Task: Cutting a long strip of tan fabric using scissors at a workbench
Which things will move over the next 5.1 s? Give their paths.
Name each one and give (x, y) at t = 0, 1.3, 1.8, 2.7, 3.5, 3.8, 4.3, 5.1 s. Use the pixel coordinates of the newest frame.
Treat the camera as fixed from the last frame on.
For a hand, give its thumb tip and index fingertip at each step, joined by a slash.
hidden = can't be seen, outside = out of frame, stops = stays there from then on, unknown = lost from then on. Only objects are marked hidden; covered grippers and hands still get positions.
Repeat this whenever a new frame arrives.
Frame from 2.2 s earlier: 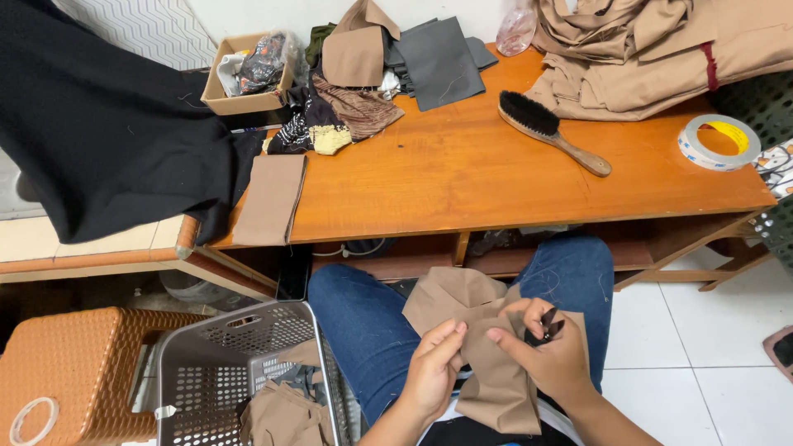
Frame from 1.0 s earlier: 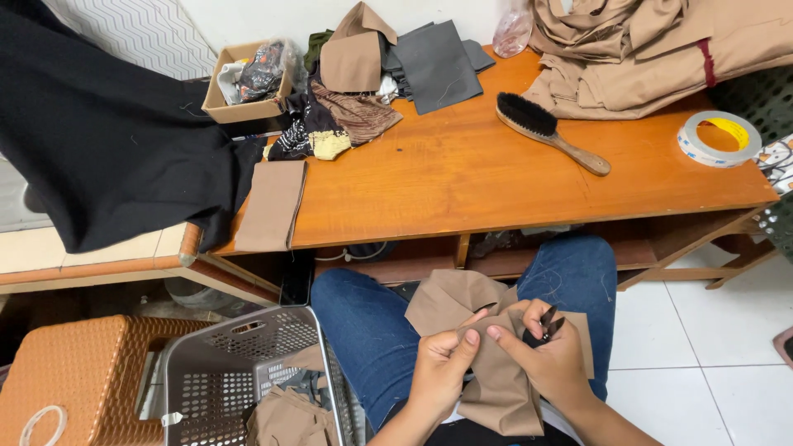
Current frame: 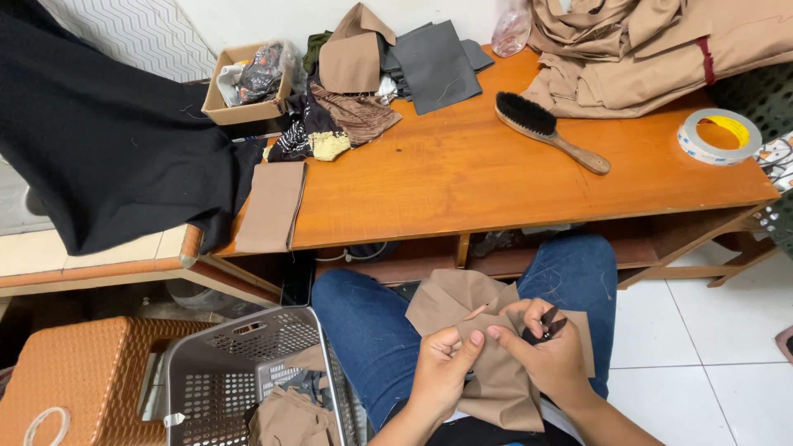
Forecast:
long tan fabric strip: (492, 351) (491, 349) (492, 348) (493, 347) (495, 349) (497, 347) (478, 339) (391, 339)
black thread snips: (545, 327) (547, 326) (560, 316) (568, 302) (565, 305) (567, 310) (553, 280) (625, 304)
left hand: (483, 334)/(495, 330) (471, 327)/(488, 312) (465, 331)/(484, 323) (456, 324)/(469, 315) (456, 322)/(467, 312) (471, 325)/(456, 289) (392, 306)/(391, 297) (152, 341)/(148, 346)
right hand: (495, 328)/(539, 337) (495, 327)/(542, 336) (514, 317)/(556, 325) (517, 304)/(558, 315) (514, 306)/(559, 321) (513, 304)/(558, 323) (528, 280)/(569, 294) (590, 334)/(625, 309)

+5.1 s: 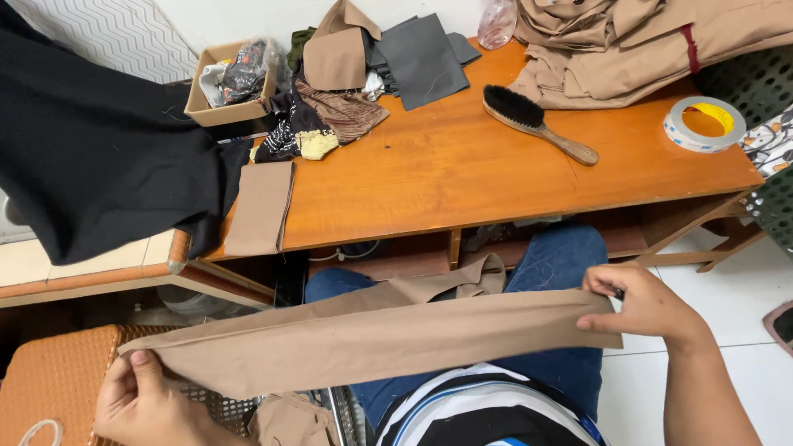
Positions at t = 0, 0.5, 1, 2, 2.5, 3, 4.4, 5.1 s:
long tan fabric strip: (384, 337) (370, 326) (458, 328) (399, 311) (436, 327) (456, 318) (436, 320) (444, 306)
black thread snips: (616, 292) (608, 257) hidden hidden (751, 303) hidden (712, 290) (704, 288)
left hand: (140, 349)/(135, 353) (93, 381)/(93, 380) (174, 327)/(178, 330) (104, 376)/(113, 376) (120, 376)/(124, 373) (161, 334)/(161, 336) (176, 333)/(173, 334) (169, 330)/(164, 330)
right hand: (582, 324)/(616, 298) (579, 274)/(614, 262) (749, 288)/(737, 274) (685, 301)/(693, 309) (755, 268)/(783, 280) (756, 286)/outside (679, 290)/(711, 285) (748, 257)/(761, 265)

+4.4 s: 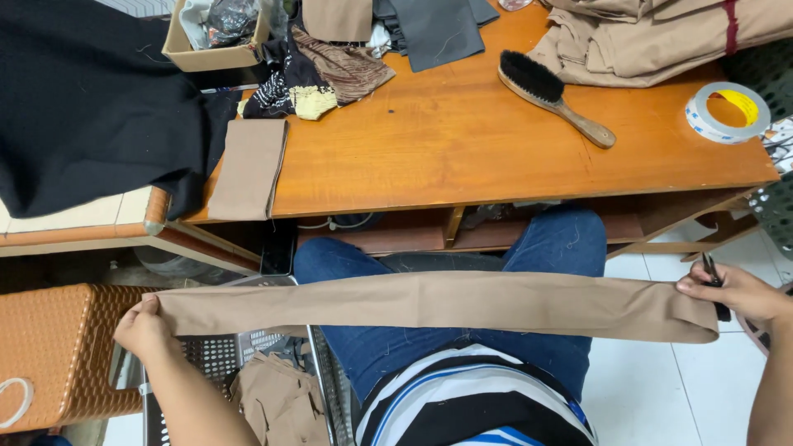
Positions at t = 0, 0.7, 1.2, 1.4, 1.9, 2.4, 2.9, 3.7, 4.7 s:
long tan fabric strip: (434, 300) (445, 286) (422, 298) (399, 301) (400, 299) (396, 301) (425, 297) (401, 297) (411, 293)
black thread snips: (715, 285) (708, 283) (702, 281) (672, 286) (660, 285) (698, 277) (742, 267) (627, 297) hidden
left hand: (155, 298)/(152, 299) (148, 295)/(142, 295) (168, 300)/(166, 310) (164, 303)/(160, 306) (142, 312)/(133, 310) (141, 310)/(136, 313) (138, 306)/(133, 306) (159, 303)/(152, 299) (197, 301)/(179, 308)
right hand: (680, 283)/(714, 280) (760, 256)/(771, 265) (668, 272)/(694, 278) (652, 281)/(682, 289) (635, 275)/(661, 290) (650, 276)/(650, 288) (710, 259)/(740, 271) (630, 266)/(620, 280) (675, 237)/(680, 257)

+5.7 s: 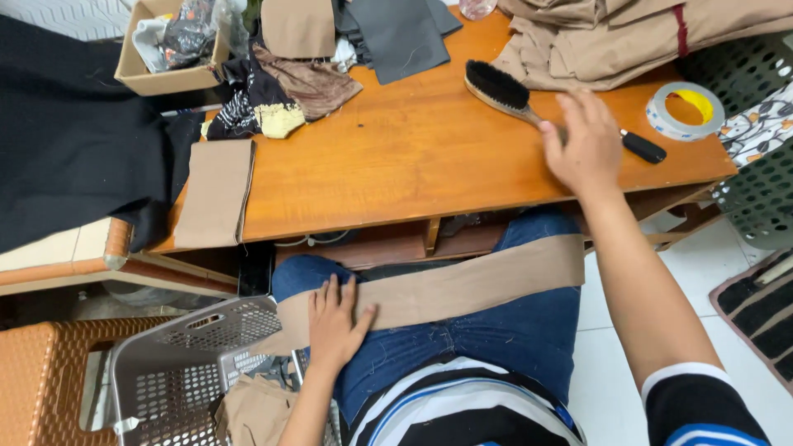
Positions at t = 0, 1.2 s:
wooden brush with black bristles: (517, 102) (542, 273)
right hand: (548, 125)/(561, 100) (559, 300)/(550, 275)

